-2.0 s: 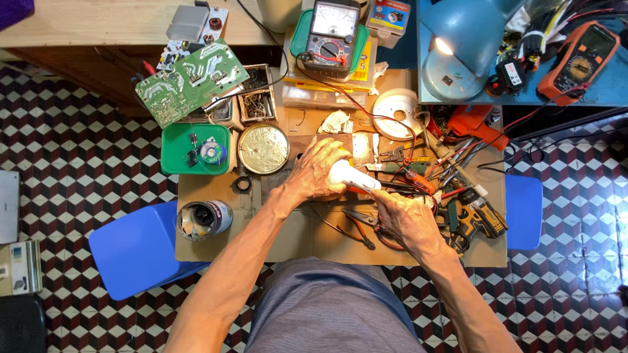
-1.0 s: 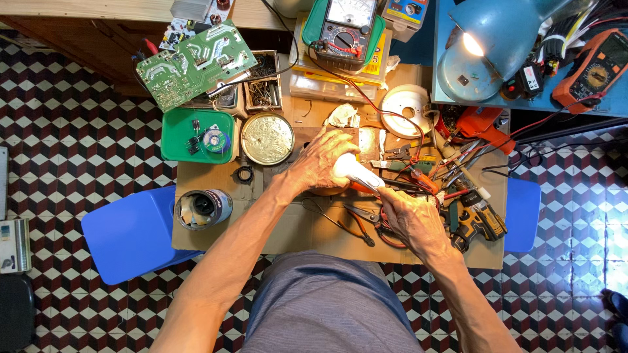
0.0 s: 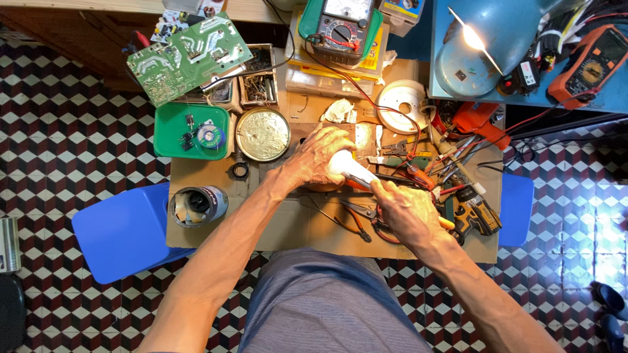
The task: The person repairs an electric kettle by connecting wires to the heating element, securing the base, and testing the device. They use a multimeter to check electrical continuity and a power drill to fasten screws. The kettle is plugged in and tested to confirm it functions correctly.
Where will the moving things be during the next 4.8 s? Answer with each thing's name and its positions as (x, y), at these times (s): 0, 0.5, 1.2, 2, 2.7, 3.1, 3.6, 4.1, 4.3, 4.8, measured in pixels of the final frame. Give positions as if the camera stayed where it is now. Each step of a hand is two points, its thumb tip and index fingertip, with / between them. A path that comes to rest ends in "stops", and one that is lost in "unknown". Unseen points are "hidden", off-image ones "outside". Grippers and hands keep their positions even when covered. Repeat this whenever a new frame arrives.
yellow-handled screwdriver: (402, 202) (402, 206) (388, 208) (392, 211) (391, 212) (391, 211) (389, 211) (384, 215) (383, 217) (373, 222)
left hand: (339, 180)/(354, 148) (337, 181)/(354, 149) (332, 192)/(351, 161) (331, 188)/(352, 157) (333, 188)/(352, 157) (332, 188)/(352, 157) (332, 188)/(352, 156) (341, 173)/(340, 143) stops
right hand: (385, 205)/(376, 182) (383, 201)/(377, 183) (372, 200)/(370, 201) (377, 203)/(375, 195) (378, 203)/(375, 195) (377, 203)/(374, 196) (375, 204)/(373, 194) (372, 210)/(371, 207) (370, 210)/(371, 209) (370, 218)/(369, 209)

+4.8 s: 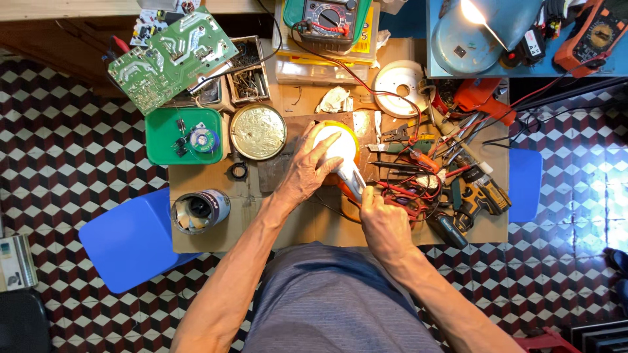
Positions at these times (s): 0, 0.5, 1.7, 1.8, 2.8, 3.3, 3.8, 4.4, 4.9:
round white kettle lid: (336, 146) (341, 150) (342, 147) (342, 146) (338, 146) (336, 149) (334, 149) (341, 136) (347, 136)
yellow-handled screwdriver: (378, 211) (401, 186) (390, 185) (384, 194) (394, 210) (396, 204) (395, 204) (398, 194) (399, 195)
left hand: (340, 163)/(338, 137) (332, 179)/(352, 129) (334, 170)/(347, 129) (335, 171)/(347, 128) (336, 171)/(351, 131) (338, 176)/(342, 127) (336, 175)/(342, 128) (347, 162)/(336, 113) (351, 143)/(350, 120)
right hand: (374, 207)/(373, 198) (388, 183)/(381, 178) (379, 181)/(382, 184) (379, 185)/(380, 187) (376, 191)/(375, 186) (373, 189)/(376, 186) (367, 189)/(373, 191) (377, 175)/(377, 182) (378, 177)/(379, 185)

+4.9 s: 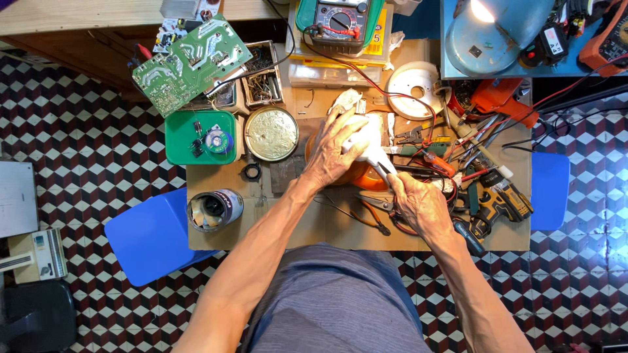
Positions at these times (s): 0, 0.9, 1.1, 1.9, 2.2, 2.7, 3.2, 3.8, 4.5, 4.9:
orange electric kettle with white handle: (347, 164) (346, 166) (346, 166) (341, 158) (331, 156) (351, 161) (361, 171) (349, 168) (348, 161) (351, 162)
yellow-handled screwdriver: (414, 198) (421, 198) (423, 197) (427, 195) (418, 192) hidden hidden (407, 182) (403, 180) (401, 188)
left hand: (364, 145)/(364, 122) (364, 143)/(364, 122) (365, 144)/(364, 122) (364, 152)/(364, 128) (368, 163)/(348, 132) (377, 166)/(356, 149) (368, 151)/(339, 127) (370, 155)/(343, 134) (381, 158)/(352, 137) (379, 158)/(352, 138)
right hand: (392, 179)/(393, 187) (392, 176)/(392, 180) (391, 176)/(395, 177) (393, 181)/(396, 179) (389, 178)/(391, 179) (393, 191)/(396, 169) (381, 190)/(378, 178) (388, 175)/(378, 166) (386, 171)/(387, 179) (392, 176)/(388, 167)

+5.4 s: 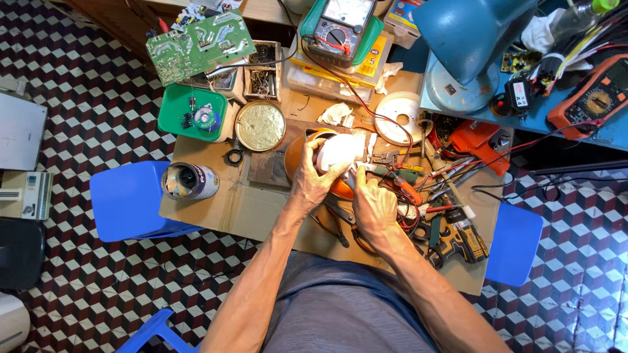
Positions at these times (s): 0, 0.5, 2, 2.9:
orange electric kettle with white handle: (320, 163) (311, 158) (313, 156) (322, 149)
round white kettle lid: (339, 154) (318, 160) (245, 197) (245, 197)
left hand: (345, 164)/(324, 142) (317, 171)/(315, 151) (293, 173)/(283, 154) (309, 168)/(302, 136)
right hand: (363, 191)/(365, 165) (350, 194)/(357, 174) (343, 192)/(350, 174) (355, 193)/(368, 175)

